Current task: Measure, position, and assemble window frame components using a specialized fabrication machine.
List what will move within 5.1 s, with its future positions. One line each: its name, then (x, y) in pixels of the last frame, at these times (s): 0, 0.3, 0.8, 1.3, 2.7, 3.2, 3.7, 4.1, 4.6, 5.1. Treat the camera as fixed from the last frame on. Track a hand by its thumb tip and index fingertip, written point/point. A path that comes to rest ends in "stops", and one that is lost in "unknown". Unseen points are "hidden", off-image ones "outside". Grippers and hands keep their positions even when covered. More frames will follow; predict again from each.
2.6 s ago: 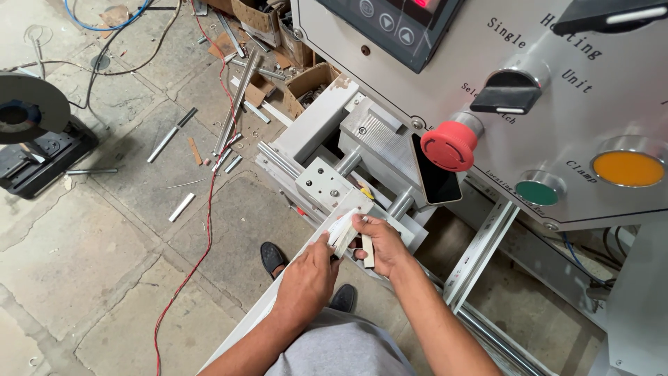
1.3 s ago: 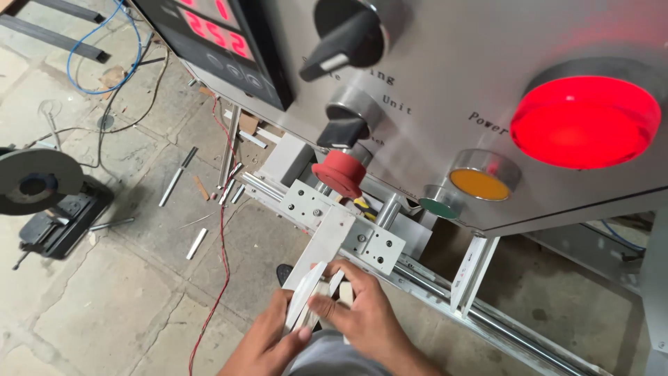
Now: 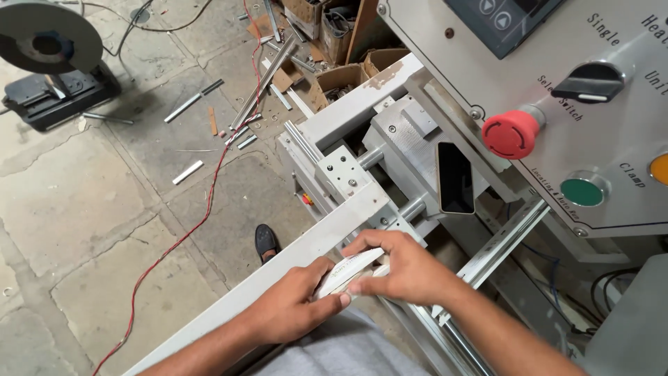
long white PVC channel profile: (332, 284) (336, 285) (324, 292) (324, 291) (86, 293) (245, 307) (162, 335) (205, 329) (186, 337) (230, 315)
small cream insert block: (380, 270) hidden hidden hidden hidden hidden hidden hidden hidden (345, 280)
left hand: (344, 299)/(333, 283) (352, 310)/(337, 288) (345, 314)/(335, 291) (320, 310)/(332, 276) outside unknown
right hand: (354, 284)/(351, 264) (349, 299)/(358, 263) (339, 303)/(355, 269) (343, 295)/(345, 272) (232, 249)/(209, 224) (331, 253)/(311, 242) (285, 255)/(258, 236) (295, 272)/(276, 257) (316, 282)/(305, 250) (339, 288)/(345, 254)

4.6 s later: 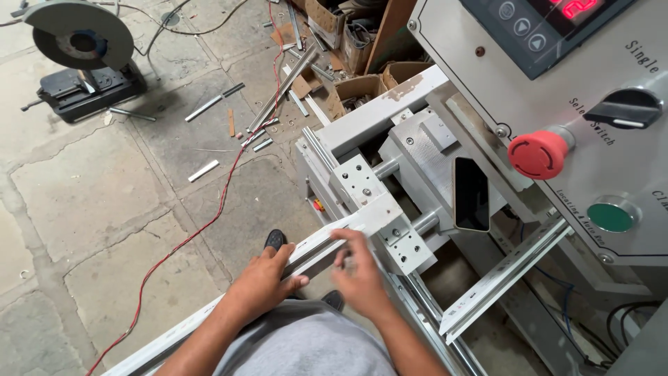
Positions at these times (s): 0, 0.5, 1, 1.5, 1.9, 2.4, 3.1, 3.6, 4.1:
long white PVC channel profile: (209, 319) (251, 300) (231, 314) (233, 313) (233, 313) (239, 307) (238, 298) (241, 297) (263, 299)
small cream insert block: hidden (365, 268) (367, 253) (339, 246) (339, 248) (339, 249) (334, 244) (325, 244) hidden
left hand: (304, 282)/(294, 243) (325, 273)/(317, 234) (330, 275)/(316, 236) (334, 263)/(319, 250) (333, 264)/(318, 246) (333, 266)/(319, 242) (326, 259)/(315, 234) (322, 257)/(310, 242) (320, 254)/(308, 260)
right hand: (335, 272)/(325, 241) (359, 276)/(365, 244) (367, 254)/(365, 234) (350, 236)/(349, 227) (353, 235)/(352, 228) (346, 230)/(339, 227) (339, 225)/(335, 223) (326, 246)/(318, 236) (322, 249)/(322, 234)

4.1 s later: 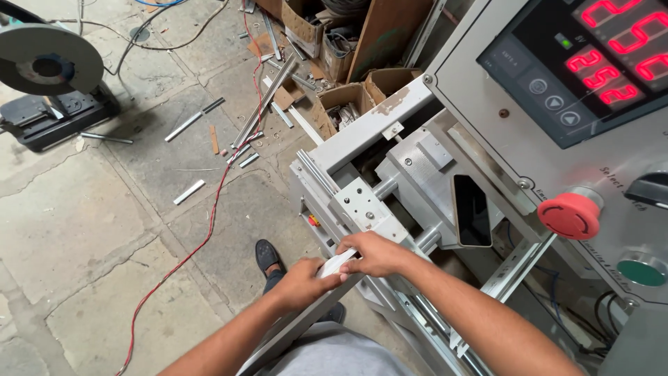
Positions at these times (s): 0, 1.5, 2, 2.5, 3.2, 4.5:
long white PVC channel profile: (287, 329) (294, 366) outside outside outside (213, 357)
small cream insert block: hidden (354, 312) (365, 307) (377, 301) (395, 293) (387, 327)
left hand: (342, 277)/(327, 282) (336, 316)/(336, 304) (345, 340)/(330, 317) (342, 342)/(329, 320) (378, 325)/(364, 295) (383, 328)/(356, 303)
right hand: (343, 271)/(340, 254) (378, 319)/(367, 289) (372, 330)/(344, 324) (379, 322)/(376, 302) (399, 280)/(373, 278) (396, 318)/(380, 308)

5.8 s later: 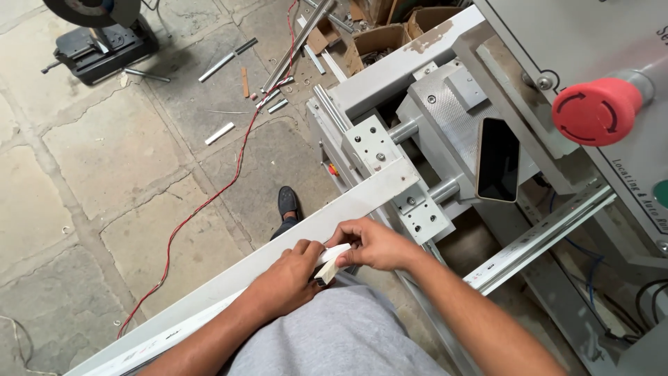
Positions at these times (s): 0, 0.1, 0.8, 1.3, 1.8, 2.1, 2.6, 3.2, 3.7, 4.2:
long white PVC channel profile: (188, 332) (189, 329) (260, 300) (264, 297) (281, 288) (283, 285) (283, 284) (281, 288) (281, 290) (278, 279)
left hand: (323, 287)/(319, 256) (321, 289)/(321, 255) (314, 281)/(321, 253) (321, 286)/(330, 263) (320, 288)/(329, 267) (316, 289)/(327, 268) (315, 293)/(326, 271) (316, 292)/(328, 270) (319, 294)/(330, 271) (312, 281)/(303, 253)
right hand: (335, 269)/(329, 254) (334, 267)/(328, 254) (332, 262)/(323, 246) (339, 247)/(314, 245) (335, 248)/(316, 243) (334, 253)/(318, 248) (327, 261)/(319, 254) (336, 254)/(318, 246) (328, 262)/(324, 251) (318, 261)/(315, 243)

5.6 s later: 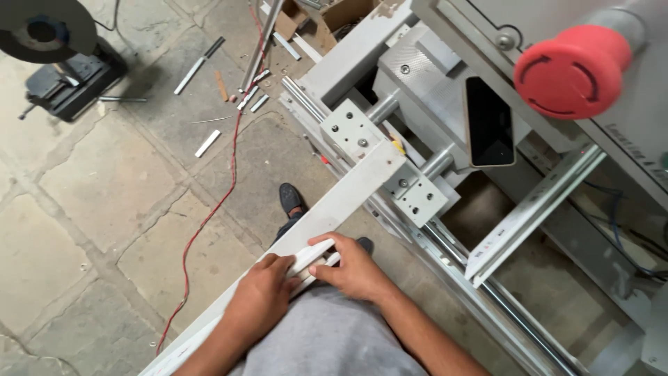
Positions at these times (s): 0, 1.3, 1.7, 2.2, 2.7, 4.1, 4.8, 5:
long white PVC channel profile: (224, 319) (210, 329) (155, 360) (150, 353) (146, 344) (198, 296) (191, 296) (197, 294)
small cream insert block: (311, 269) (305, 262) (305, 258) (304, 254) (304, 249) (300, 240) stops
left hand: (297, 282)/(291, 261) (289, 279)/(290, 252) (290, 287)/(283, 251) (288, 287)/(280, 260) (289, 281)/(280, 250) (297, 253)/(283, 251) stops
right hand: (312, 268)/(312, 244) (311, 271)/(306, 235) (311, 272)/(284, 270) (300, 275)/(297, 266) (311, 266)/(303, 226) (314, 222)/(298, 217) (309, 230)/(298, 219) (307, 246)/(302, 220)

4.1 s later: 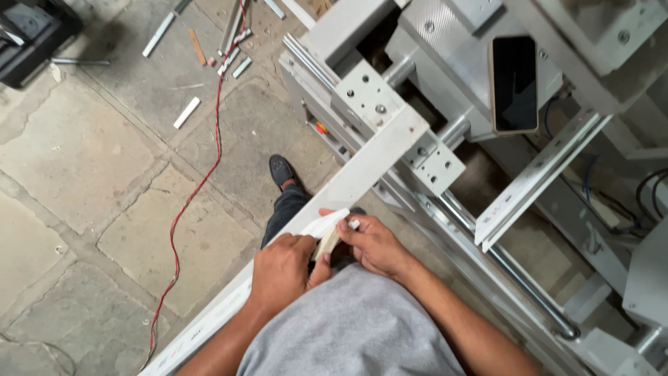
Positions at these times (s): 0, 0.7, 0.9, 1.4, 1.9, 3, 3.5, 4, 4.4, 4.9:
long white PVC channel profile: (228, 308) (222, 310) (228, 308) (262, 282) (262, 279) (264, 280) (261, 283) (251, 287) (251, 291) (259, 296)
small cream insert block: (327, 243) (323, 242) (325, 242) (324, 246) (321, 247) (323, 246) (316, 253) stops
left hand: (328, 259)/(312, 256) (322, 258)/(308, 254) (323, 258)/(309, 254) (323, 260)/(308, 255) (323, 262)/(305, 258) (318, 255)/(300, 240) (317, 259)/(300, 246) (312, 264)/(301, 246) (310, 261)/(300, 246) (306, 267)/(302, 245)
right hand: (340, 224)/(320, 217) (338, 233)/(323, 220) (337, 250)/(327, 222) (338, 226)/(325, 229) (331, 227)/(327, 229) (323, 231)/(325, 231) (321, 239)/(324, 235) (325, 244)/(321, 237) stops

